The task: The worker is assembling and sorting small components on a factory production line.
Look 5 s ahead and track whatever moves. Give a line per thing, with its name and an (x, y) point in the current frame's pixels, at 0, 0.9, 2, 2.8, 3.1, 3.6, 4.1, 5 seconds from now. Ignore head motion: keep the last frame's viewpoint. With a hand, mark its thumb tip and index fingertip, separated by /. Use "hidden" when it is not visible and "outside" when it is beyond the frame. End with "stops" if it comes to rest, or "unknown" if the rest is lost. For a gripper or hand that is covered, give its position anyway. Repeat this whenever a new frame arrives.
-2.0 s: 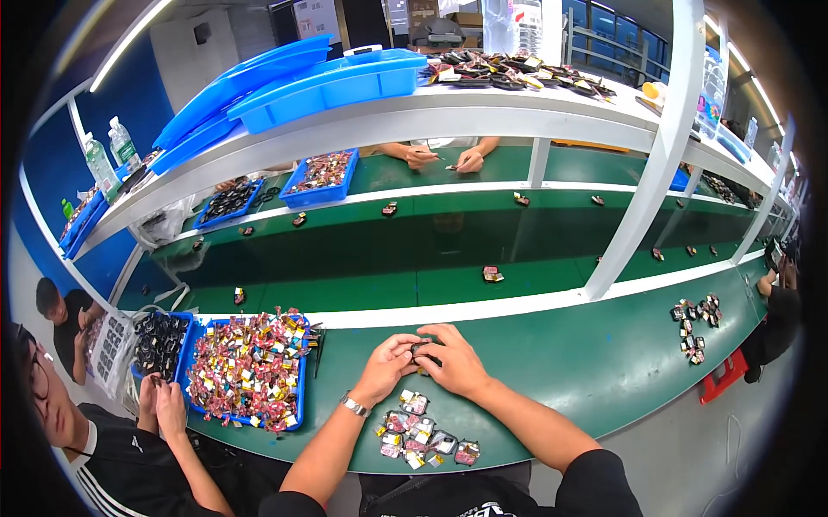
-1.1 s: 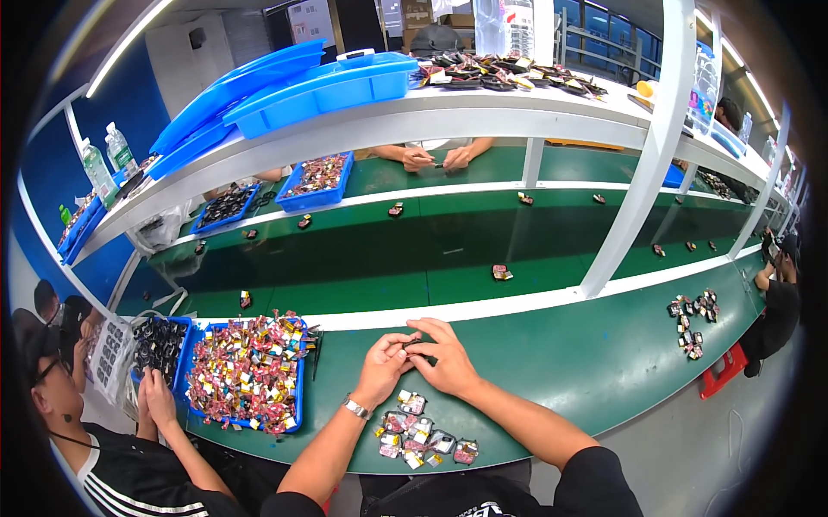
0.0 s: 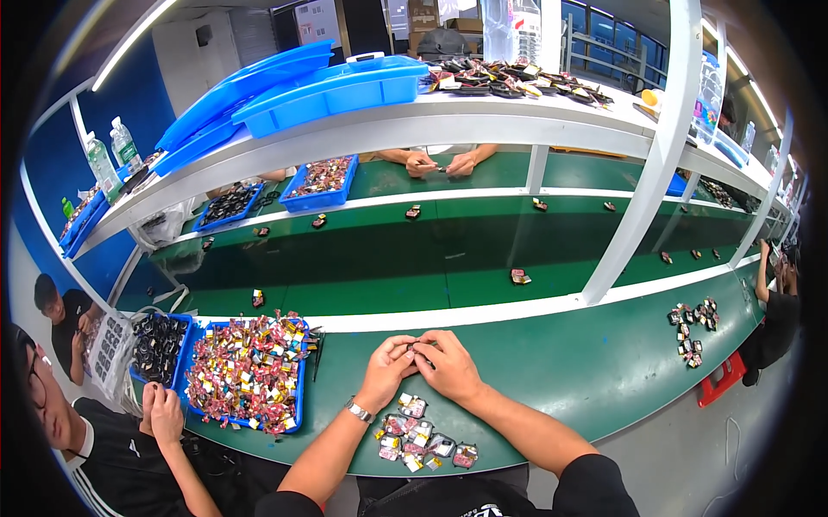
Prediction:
small black casing with red circuit board: (417, 350) (424, 352) (538, 272) stops
small black casing with red circuit board: (413, 406) (413, 406) (422, 375) (419, 354) (420, 353) stops
right hand: (419, 357)/(418, 346) (419, 355)/(421, 345) (434, 377)/(433, 363) (430, 358)/(426, 348) (434, 357)/(427, 351) (431, 361)/(433, 354) (431, 366)/(431, 359) (427, 366)/(426, 363)

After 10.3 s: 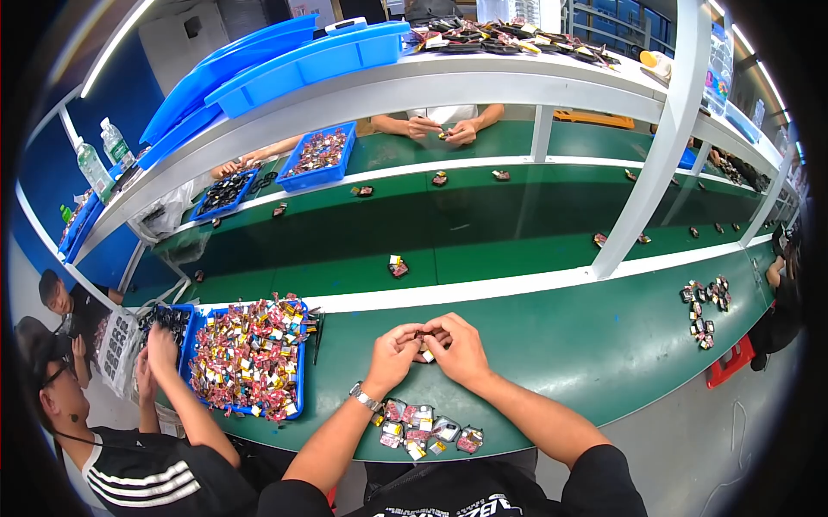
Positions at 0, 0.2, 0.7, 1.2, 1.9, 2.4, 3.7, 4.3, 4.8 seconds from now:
small black casing with red circuit board: (424, 346) (426, 348) (418, 343) (418, 345) (516, 249) stops
small black casing with red circuit board: (397, 268) (397, 268) (397, 268) (397, 268) (415, 266) (379, 358) (398, 346) (409, 350) (419, 349)
right hand: (430, 335)/(429, 329) (430, 335)/(430, 328) (428, 332)/(430, 325) (429, 335)/(432, 329) (435, 260)/(448, 245) (437, 349)/(419, 311) (434, 343)/(429, 335) stops

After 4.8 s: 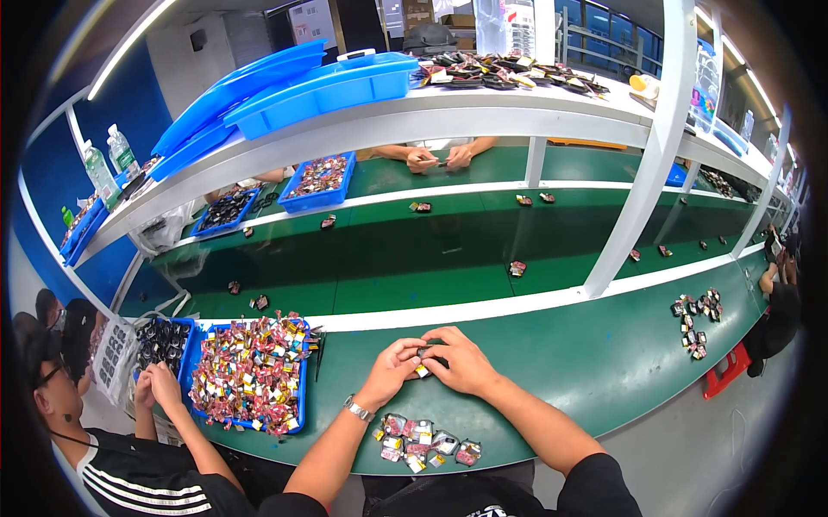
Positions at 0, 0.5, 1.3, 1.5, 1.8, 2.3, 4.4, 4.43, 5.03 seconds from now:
small black casing with red circuit board: (426, 358) (426, 357) (424, 355) (425, 355) (425, 354) (419, 354) (477, 270) stops
small black casing with red circuit board: (467, 452) (467, 452) (467, 452) (467, 452) (467, 452) (467, 452) (467, 452) (467, 452) (461, 376)
right hand: (428, 363)/(427, 359) (423, 363)/(421, 356) (420, 362)/(416, 352) (421, 362)/(417, 352) (418, 360)/(413, 351) (426, 357)/(421, 349) (471, 411)/(475, 387) (473, 439)/(477, 409) (458, 390)/(467, 364)

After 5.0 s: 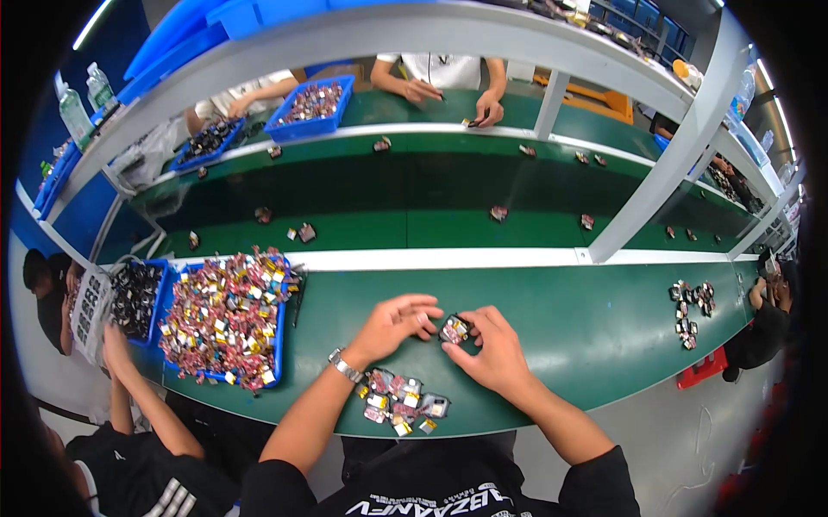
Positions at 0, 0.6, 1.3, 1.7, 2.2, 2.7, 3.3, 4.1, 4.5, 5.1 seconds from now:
small black casing with red circuit board: (455, 331) (408, 300) (418, 304) (415, 303) (415, 307) (417, 306) (424, 303) (424, 303) (421, 301) (417, 300)
left hand: (425, 316)/(434, 301) (401, 296)/(409, 285) (407, 299)/(418, 291) (403, 297)/(411, 287) (405, 303)/(411, 298) (408, 305)/(414, 299) (404, 301)/(412, 289) (400, 302)/(405, 288) stops
right hand: (451, 346)/(463, 318) (414, 311)/(420, 277) (423, 308)/(419, 292) (423, 314)/(421, 304) (422, 314)/(420, 306) (421, 313)/(419, 306) (417, 312)/(414, 303) (415, 312)/(409, 300) (413, 312)/(407, 296) (415, 305)/(417, 296)

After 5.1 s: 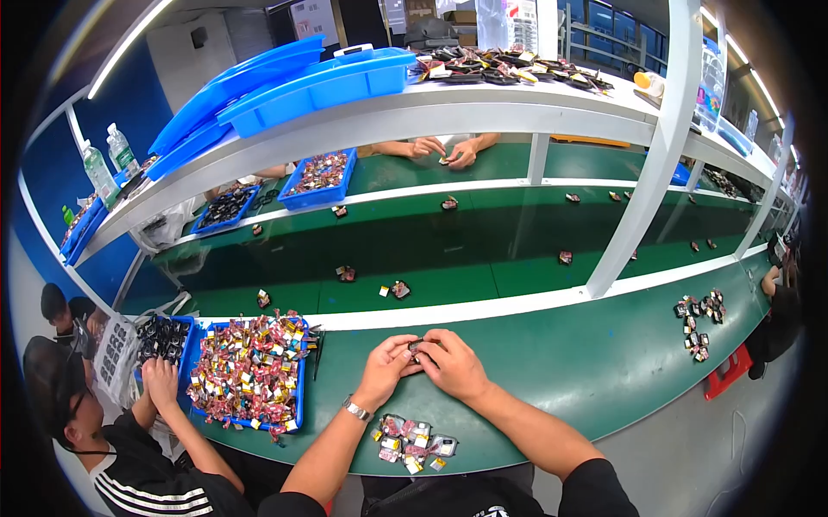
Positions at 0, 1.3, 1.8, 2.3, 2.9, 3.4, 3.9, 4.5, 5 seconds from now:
small black casing with red circuit board: (418, 352) (425, 357) (421, 356) (420, 347) (475, 278) stops
small black casing with circuit board and battery: (400, 290) (400, 290) (400, 290) (400, 290) (431, 289) (386, 378) (399, 365) (408, 363) (421, 365)
left hand: (410, 350)/(415, 338) (415, 357)/(420, 343) (420, 360)/(422, 343) (420, 356)/(419, 336) (419, 355)/(423, 341) (418, 355)/(432, 346) (420, 360)/(427, 346) stops
right hand: (423, 357)/(423, 348) (429, 352)/(427, 343) (426, 353)/(426, 345) (436, 338)/(434, 331) (446, 294)/(461, 272) (439, 377)/(425, 342) (436, 367)/(433, 359) (435, 359)/(435, 355) (433, 366)/(431, 361)

